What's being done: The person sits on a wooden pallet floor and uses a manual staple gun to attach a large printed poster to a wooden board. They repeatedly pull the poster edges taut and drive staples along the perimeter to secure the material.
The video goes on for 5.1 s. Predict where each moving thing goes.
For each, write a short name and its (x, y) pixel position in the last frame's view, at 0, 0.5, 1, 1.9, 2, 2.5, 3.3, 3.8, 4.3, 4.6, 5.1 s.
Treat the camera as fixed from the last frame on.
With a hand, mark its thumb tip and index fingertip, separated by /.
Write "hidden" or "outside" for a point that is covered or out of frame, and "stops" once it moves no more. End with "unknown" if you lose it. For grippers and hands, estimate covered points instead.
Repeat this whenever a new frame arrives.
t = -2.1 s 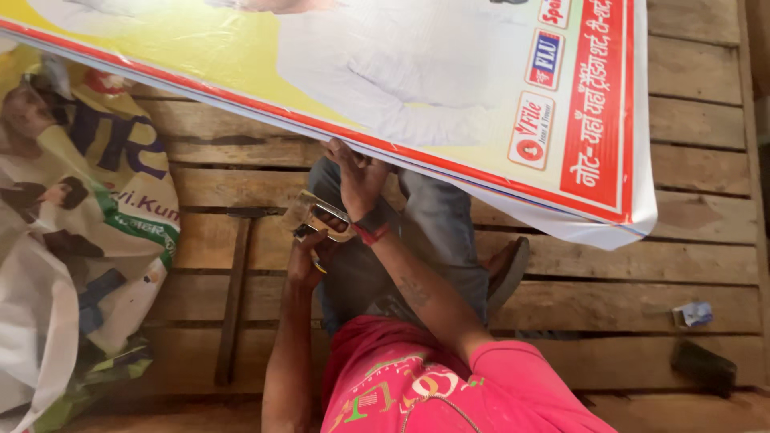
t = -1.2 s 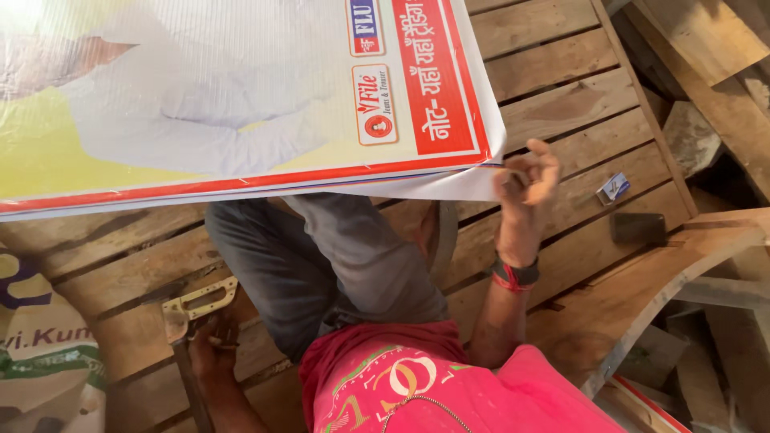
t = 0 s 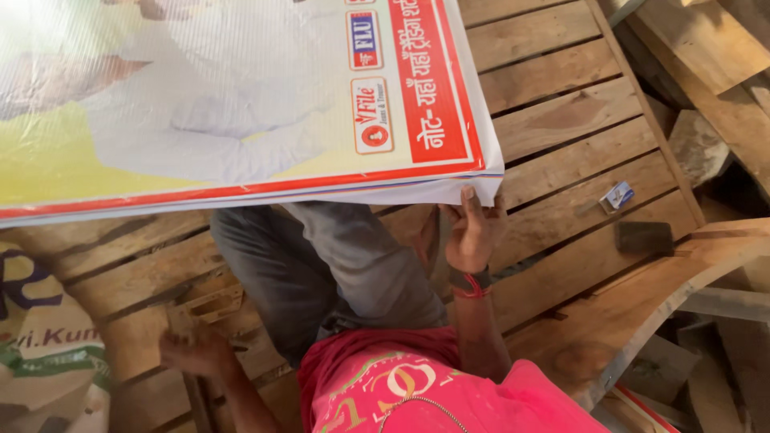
large printed poster on board: (247, 101) (231, 103) (232, 103) (243, 104) (244, 102) (229, 86) (215, 72) (203, 75) (209, 73) stops
left hand: (196, 320)/(163, 329) (311, 235)/(302, 219) (412, 211)/(410, 182) (440, 190)/(442, 174) (439, 190)/(444, 174) (429, 201)/(434, 173) (443, 200)/(444, 188) (442, 213)/(450, 202) (442, 204)/(447, 194) (446, 199)/(450, 195) (442, 208)/(447, 194)
right hand: (468, 192)/(481, 178) (442, 190)/(455, 171) (446, 204)/(449, 182) (459, 193)/(492, 166) (459, 188)/(473, 168) (475, 173)/(475, 162) (458, 182)/(458, 170) (460, 184)/(460, 185) (458, 181)/(463, 187) (460, 195)/(478, 190) (470, 187)/(457, 199)

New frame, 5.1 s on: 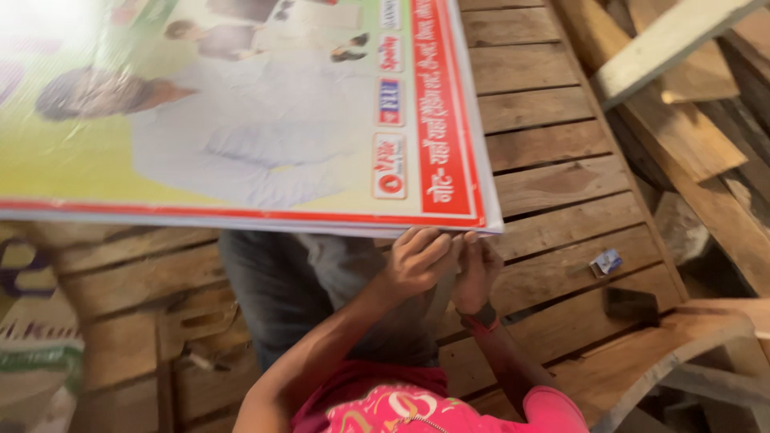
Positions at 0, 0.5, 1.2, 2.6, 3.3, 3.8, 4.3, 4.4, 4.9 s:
large printed poster on board: (259, 111) (253, 120) (251, 128) (241, 138) (245, 138) (246, 143) (244, 139) (248, 139) (228, 143)
left hand: (451, 252)/(458, 240) (398, 267)/(398, 254) (372, 241)/(367, 244) (350, 234)/(355, 245) (271, 230)/(271, 243) (292, 229)/(293, 244) (294, 229)/(290, 248) (294, 228)/(291, 248) (296, 220)/(293, 229)
right hand: (474, 236)/(461, 246) (459, 233)/(450, 241) (437, 241)/(434, 242) (424, 230)/(420, 246) (426, 230)/(419, 248) (425, 229)/(419, 243) (340, 252)/(339, 234) (335, 240)/(340, 223) (330, 219)/(345, 202)

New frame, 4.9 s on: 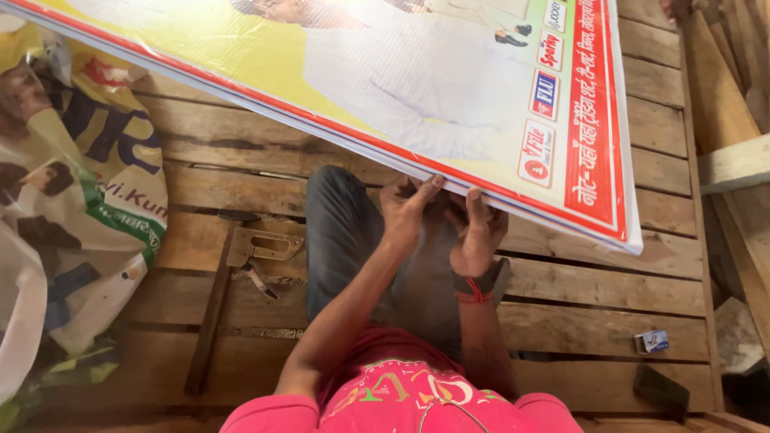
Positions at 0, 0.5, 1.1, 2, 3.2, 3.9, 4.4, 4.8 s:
large printed poster on board: (409, 84) (408, 87) (417, 93) (424, 96) (460, 127) (437, 105) (428, 97) (428, 100)
metal staple gun: (263, 245) (263, 245) (263, 245) (263, 245) (263, 245) (263, 245) (268, 238) (287, 270)
left hand: (437, 179)/(430, 187) (444, 170)/(438, 182) (432, 171)/(427, 181) (420, 180)/(413, 189) (268, 265)/(247, 269) (291, 239)/(235, 278) (295, 243)/(272, 239) (310, 265)/(306, 270)
right hand: (474, 190)/(484, 180) (473, 175)/(479, 165) (453, 177)/(462, 169) (436, 185)/(450, 176) (428, 185)/(435, 178) (426, 182)/(439, 175) stops

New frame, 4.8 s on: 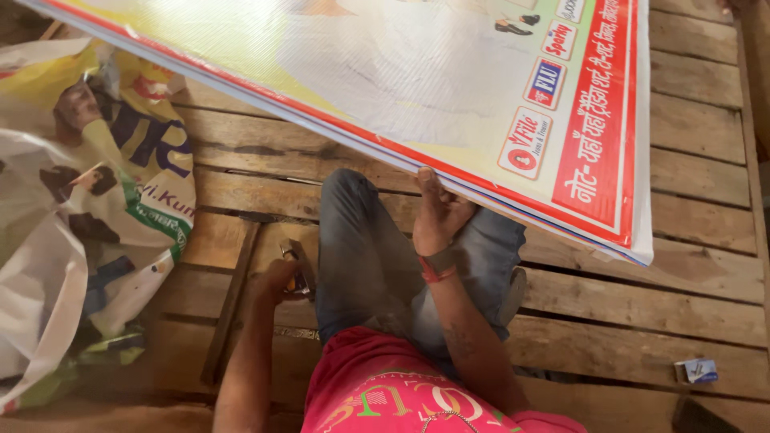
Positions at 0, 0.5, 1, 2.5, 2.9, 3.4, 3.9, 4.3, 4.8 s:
large printed poster on board: (427, 82) (434, 84) (433, 84) (432, 82) (432, 85) (430, 85) (415, 66) (419, 76) (428, 82)
metal staple gun: (295, 267) (298, 201) (386, 203) (281, 214) (297, 197) (307, 190) (313, 184) (266, 238) (270, 265)
left hand: (312, 262)/(309, 268) (320, 238)/(310, 207) (396, 243)/(388, 203) (329, 239)/(328, 216) (342, 226)/(338, 198) (350, 218)/(344, 190) (367, 183)/(364, 168) (306, 236)/(292, 233) (267, 254)/(231, 250)
right hand: (426, 173)/(443, 166) (426, 171)/(443, 159) (430, 172)/(437, 165) (392, 159)/(403, 146) (373, 149)/(382, 137) (375, 151)/(383, 139) (376, 152)/(385, 143) (386, 162)/(406, 141) (427, 181)/(443, 165)

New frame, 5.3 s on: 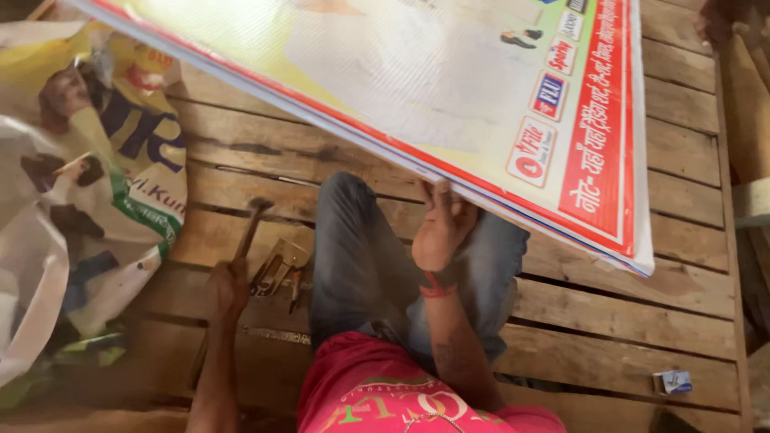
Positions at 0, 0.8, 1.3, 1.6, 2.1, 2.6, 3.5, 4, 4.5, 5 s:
large printed poster on board: (433, 84) (415, 77) (434, 87) (438, 87) (444, 92) (443, 83) (478, 85) (469, 90) (474, 96) (468, 87)
wooden-handled hammer: (231, 277) (360, 205) (357, 237) (356, 240) (352, 203) (351, 215) (238, 263) (266, 278) stops
left hand: (249, 258)/(233, 261) (352, 220)/(341, 200) (354, 230)/(340, 201) (358, 232)/(346, 210) (350, 214)/(340, 197) (347, 225)/(341, 208) (256, 252)/(230, 259) (414, 204)/(408, 188) (573, 250)/(590, 236) (587, 253)/(600, 228)
right hand: (443, 182)/(461, 163) (455, 184)/(461, 174) (452, 189)/(465, 171) (448, 191)/(465, 173) (450, 189)/(465, 169) (447, 192)/(460, 175) (520, 284)/(546, 291) (589, 250)/(614, 248) (598, 264)/(643, 244) (623, 247)/(632, 246)

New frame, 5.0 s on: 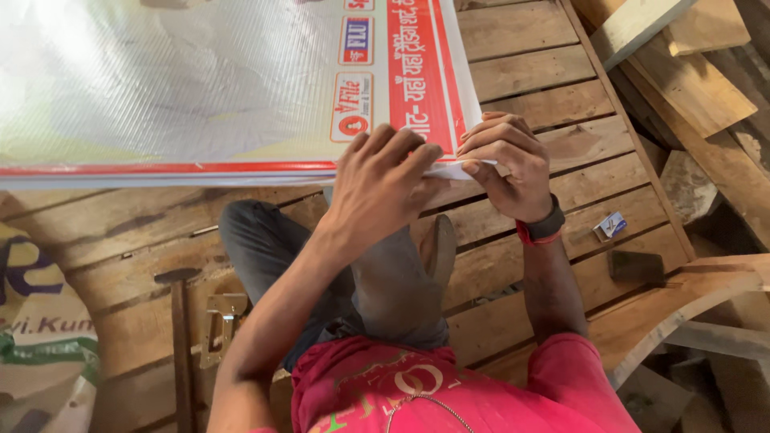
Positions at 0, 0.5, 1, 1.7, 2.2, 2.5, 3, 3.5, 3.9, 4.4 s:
large printed poster on board: (235, 84) (225, 90) (225, 95) (244, 93) (236, 100) (238, 104) (229, 86) (210, 84) (192, 83) (168, 111)
left hand: (434, 183)/(431, 156) (429, 188)/(433, 183) (428, 197)/(436, 185) (427, 201)/(433, 192) (426, 200)/(431, 188) (419, 209)/(429, 187) (408, 232)/(414, 211) (390, 233)/(399, 210) (260, 252)/(248, 236) (239, 311)/(195, 308)
right hand: (459, 163)/(466, 158) (455, 172)/(458, 177) (454, 173)/(456, 179) (452, 180)/(445, 183) (462, 180)/(442, 185) (459, 177)/(445, 170) (429, 177)/(429, 174) (400, 169)/(396, 169) (381, 164)/(381, 149) (350, 201)/(355, 179)

